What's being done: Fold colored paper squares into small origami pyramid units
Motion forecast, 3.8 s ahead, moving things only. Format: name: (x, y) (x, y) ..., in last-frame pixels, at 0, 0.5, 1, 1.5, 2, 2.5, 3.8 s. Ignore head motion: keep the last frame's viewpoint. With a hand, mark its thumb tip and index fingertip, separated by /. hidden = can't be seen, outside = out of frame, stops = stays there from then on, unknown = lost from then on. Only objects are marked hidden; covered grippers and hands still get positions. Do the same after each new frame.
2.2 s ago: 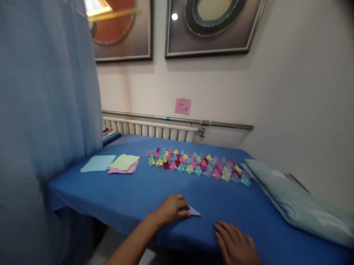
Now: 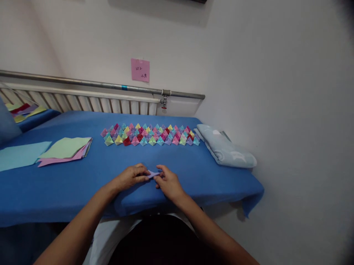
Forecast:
left hand: (149, 178)/(152, 177) (148, 179)/(153, 170) (147, 178)/(152, 169) (147, 178)/(152, 168) (146, 176)/(152, 169) (145, 178)/(153, 170) (146, 174)/(152, 167)

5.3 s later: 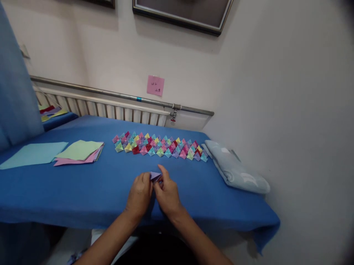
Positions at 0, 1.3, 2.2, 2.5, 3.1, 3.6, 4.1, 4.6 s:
folded lavender origami paper: (154, 176) (153, 171) (153, 173) (153, 170) (140, 181) (140, 192) (142, 188) (146, 194)
left hand: (149, 179)/(151, 176) (149, 172)/(150, 169) (149, 173)/(152, 167) (150, 169)/(152, 165) (143, 180)/(144, 172) (148, 190)/(144, 184) (147, 190)/(146, 185) (148, 196)/(151, 192)
right hand: (157, 181)/(157, 164) (156, 173)/(166, 156) (157, 176)/(151, 172) (157, 173)/(152, 168) (161, 181)/(157, 178) (155, 187)/(150, 189) (150, 198)/(150, 184) (149, 197)/(149, 188)

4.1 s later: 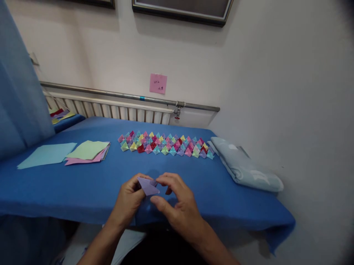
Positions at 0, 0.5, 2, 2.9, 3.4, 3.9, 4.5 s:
folded lavender origami paper: (148, 186) (152, 193) (158, 186) (152, 189) (153, 196) (151, 198) (148, 203)
left hand: (152, 188)/(152, 184) (154, 194)/(157, 191) (156, 186)/(153, 178) (153, 187)/(148, 180) (151, 190)/(155, 189) (151, 192)/(154, 195) (148, 191)/(148, 197)
right hand: (156, 196)/(156, 183) (156, 196)/(155, 187) (164, 184)/(158, 181) (161, 192)/(158, 187) (156, 192)/(156, 195) (155, 193)/(154, 200) (150, 196)/(152, 205)

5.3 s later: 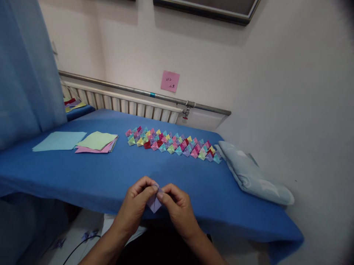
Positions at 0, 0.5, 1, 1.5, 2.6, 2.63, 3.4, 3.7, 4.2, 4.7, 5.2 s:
folded lavender origami paper: (155, 200) (155, 196) (157, 201) (158, 205) (160, 199) (161, 199) (157, 193) (159, 193) stops
left hand: (157, 186)/(155, 190) (160, 192)/(156, 197) (160, 197)/(156, 204) (163, 199)/(157, 205) (156, 192)/(151, 205) (156, 193)/(151, 206) (149, 186)/(151, 188) (149, 195)/(156, 195) (154, 198)/(159, 193) (157, 195)/(158, 193) (156, 193)/(158, 192)
right hand: (159, 192)/(160, 200) (160, 190)/(162, 199) (163, 190)/(161, 194) (162, 189)/(161, 195) (163, 183)/(162, 188) (163, 183)/(162, 189) (164, 194)/(162, 189) (164, 195)/(159, 191) (167, 199)/(161, 190) (167, 195)/(162, 192) (168, 192)/(166, 195)

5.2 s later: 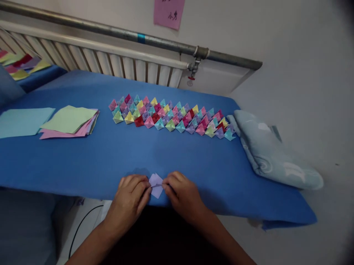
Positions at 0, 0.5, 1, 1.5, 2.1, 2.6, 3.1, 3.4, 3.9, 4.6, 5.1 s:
left hand: (149, 188)/(152, 185) (148, 187)/(156, 183) (148, 190)/(158, 187) (149, 188)/(159, 180) (155, 185)/(160, 183) (154, 180)/(158, 172) (154, 177)/(155, 169) (154, 176)/(155, 169) (145, 190)/(159, 182) (150, 186)/(153, 179) (153, 179)/(155, 180)
right hand: (165, 184)/(162, 186) (169, 188)/(159, 187) (168, 188)/(158, 188) (168, 185)/(164, 188) (166, 183)/(162, 185) (165, 181)/(162, 182) (162, 181)/(162, 182) (163, 180)/(163, 182) (163, 180)/(163, 182) (165, 181)/(169, 182) (170, 177)/(172, 176)

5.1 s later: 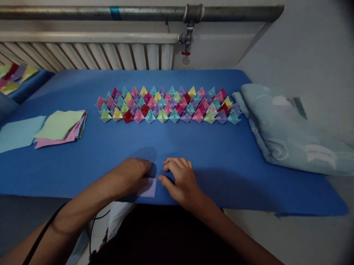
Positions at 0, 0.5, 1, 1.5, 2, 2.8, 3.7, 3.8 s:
folded lavender origami paper: (147, 187) (151, 166) (154, 170) (157, 179) (157, 179) (159, 178) (159, 174) (159, 173)
left hand: (144, 177)/(146, 178) (147, 167)/(141, 170) (147, 169)/(152, 169) (148, 184)/(155, 181) (150, 185)/(159, 177) (151, 183)/(162, 178) (155, 174)/(156, 175) (155, 173)/(156, 174)
right hand: (161, 175)/(163, 173) (156, 174)/(157, 169) (164, 170)/(159, 172) (165, 184)/(159, 179) (165, 186)/(158, 185) (167, 182)/(164, 184) (164, 175)/(165, 180) (163, 175)/(164, 179)

